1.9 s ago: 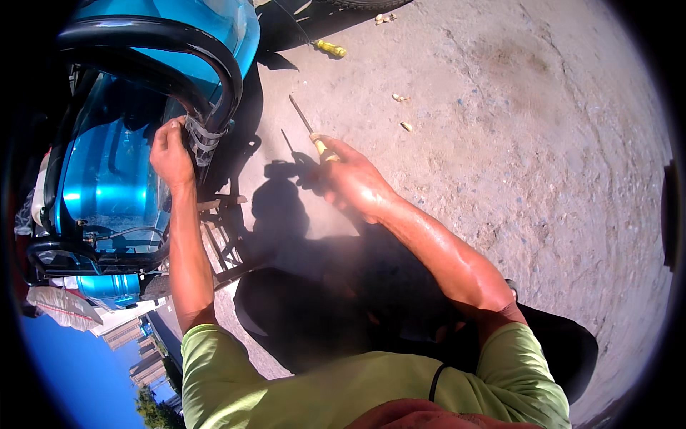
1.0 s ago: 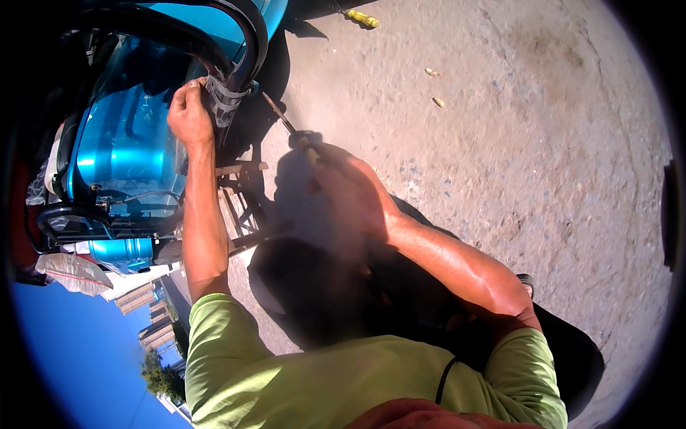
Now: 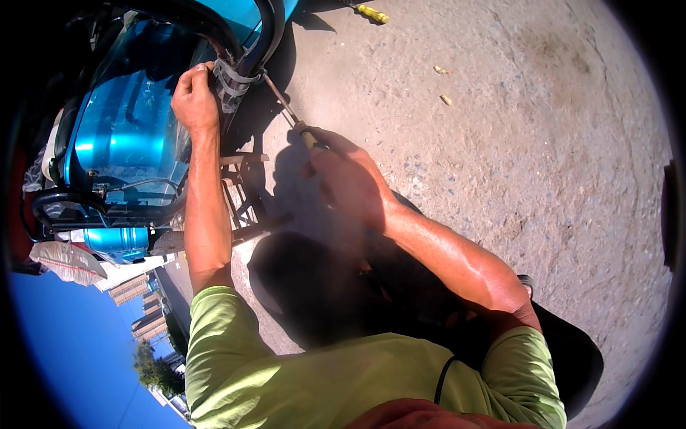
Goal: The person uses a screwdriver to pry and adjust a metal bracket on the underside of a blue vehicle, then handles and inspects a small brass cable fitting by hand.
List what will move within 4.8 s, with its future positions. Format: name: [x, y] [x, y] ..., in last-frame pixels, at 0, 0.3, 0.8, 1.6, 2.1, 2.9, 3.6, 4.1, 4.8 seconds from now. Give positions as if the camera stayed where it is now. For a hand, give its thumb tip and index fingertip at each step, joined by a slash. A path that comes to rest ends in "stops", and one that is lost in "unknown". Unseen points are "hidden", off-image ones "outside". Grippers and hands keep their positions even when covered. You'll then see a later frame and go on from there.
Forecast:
long screwdriver with yellow and black handle: [301, 128] [302, 129] [299, 130] [285, 137] [284, 137] [293, 130] [295, 129] [300, 127] [303, 125]
left hand: [200, 67]/[207, 65] [200, 68]/[207, 65] [200, 68]/[207, 66] [204, 64]/[209, 63] [205, 69]/[207, 66] [286, 105]/[305, 122] [284, 104]/[304, 119] [285, 100]/[305, 119] [284, 96]/[308, 114]
right hand: [317, 152]/[306, 141] [316, 153]/[305, 141] [315, 154]/[304, 140] [284, 164]/[280, 160] [279, 159]/[277, 165] [294, 147]/[291, 152] [323, 141]/[296, 161] [302, 151]/[311, 162] [301, 149]/[310, 149]

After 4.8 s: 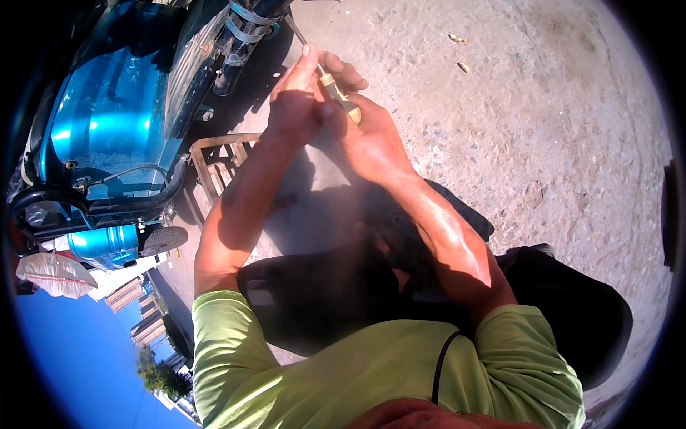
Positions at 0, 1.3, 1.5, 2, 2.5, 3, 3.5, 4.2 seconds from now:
right hand: [328, 105]/[331, 110] [342, 96]/[327, 128] [341, 95]/[324, 126] [337, 101]/[321, 125] [338, 95]/[326, 125] [320, 103]/[317, 126] [334, 101]/[325, 121] [330, 100]/[323, 128]

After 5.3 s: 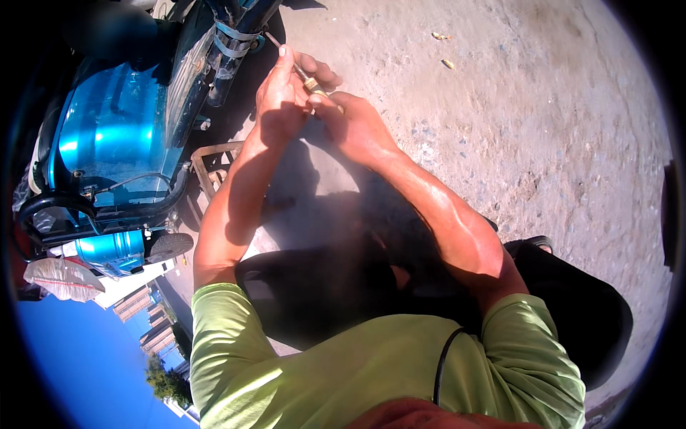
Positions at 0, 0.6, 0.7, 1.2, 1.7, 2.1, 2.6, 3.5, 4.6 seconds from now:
long screwdriver with yellow and black handle: [311, 85] [273, 98] [231, 99] [191, 90] [190, 89] [245, 97] [309, 91] [297, 93] [307, 88]
left hand: [280, 51]/[309, 66] [245, 70]/[273, 87] [193, 76]/[228, 87] [149, 71]/[181, 76] [150, 71]/[181, 76] [216, 62]/[247, 78] [297, 51]/[313, 73] [286, 50]/[302, 75] [291, 44]/[305, 67]
right hand: [316, 95]/[326, 118] [319, 47]/[311, 60] [300, 24]/[291, 36] [267, 14]/[263, 21] [268, 20]/[263, 22] [299, 64]/[290, 80] [324, 118]/[316, 130] [304, 123]/[302, 137] [314, 107]/[307, 121]

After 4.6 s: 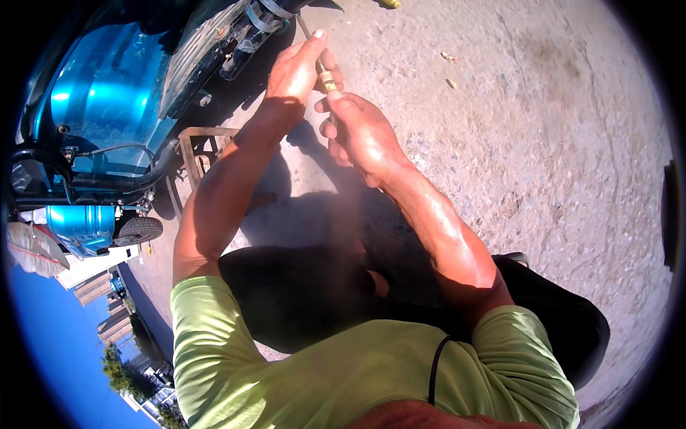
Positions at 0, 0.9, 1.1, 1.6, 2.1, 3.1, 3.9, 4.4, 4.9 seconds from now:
long screwdriver with yellow and black handle: [327, 78] [321, 79] [322, 80] [316, 81] [317, 80] [321, 77] [341, 68] [348, 72] [323, 84]
left hand: [323, 32]/[327, 58] [316, 33]/[323, 58] [319, 33]/[323, 60] [317, 31]/[321, 60] [312, 32]/[320, 57] [314, 30]/[321, 54] [334, 21]/[344, 48] [341, 28]/[353, 52] [315, 30]/[323, 56]
right hand: [332, 98]/[319, 111] [339, 92]/[321, 113] [333, 102]/[320, 118] [328, 95]/[309, 120] [333, 96]/[306, 117] [342, 87]/[312, 110] [335, 90]/[336, 93] [348, 88]/[334, 99] [325, 100]/[322, 109]

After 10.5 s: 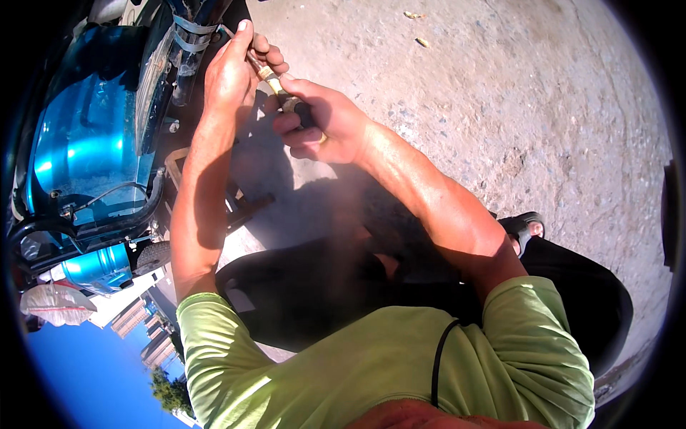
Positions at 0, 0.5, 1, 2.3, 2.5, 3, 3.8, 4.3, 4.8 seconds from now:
long screwdriver with yellow and black handle: [267, 73] [263, 77] [267, 75] [276, 73] [281, 70] [387, 15] [441, 27] [434, 31] [430, 34]
left hand: [244, 27]/[262, 49] [244, 29]/[258, 52] [247, 28]/[260, 51] [261, 39]/[273, 58] [185, 35]/[196, 50] [137, 42]/[151, 41] [127, 94]/[130, 86] [152, 100]/[150, 94] [164, 116]/[163, 110]
right hand: [284, 83]/[274, 113] [274, 95]/[272, 118] [278, 87]/[281, 109] [287, 94]/[289, 110] [299, 90]/[302, 102] [390, 32]/[395, 36] [436, 40]/[447, 31] [433, 40]/[441, 31] [430, 41]/[439, 33]

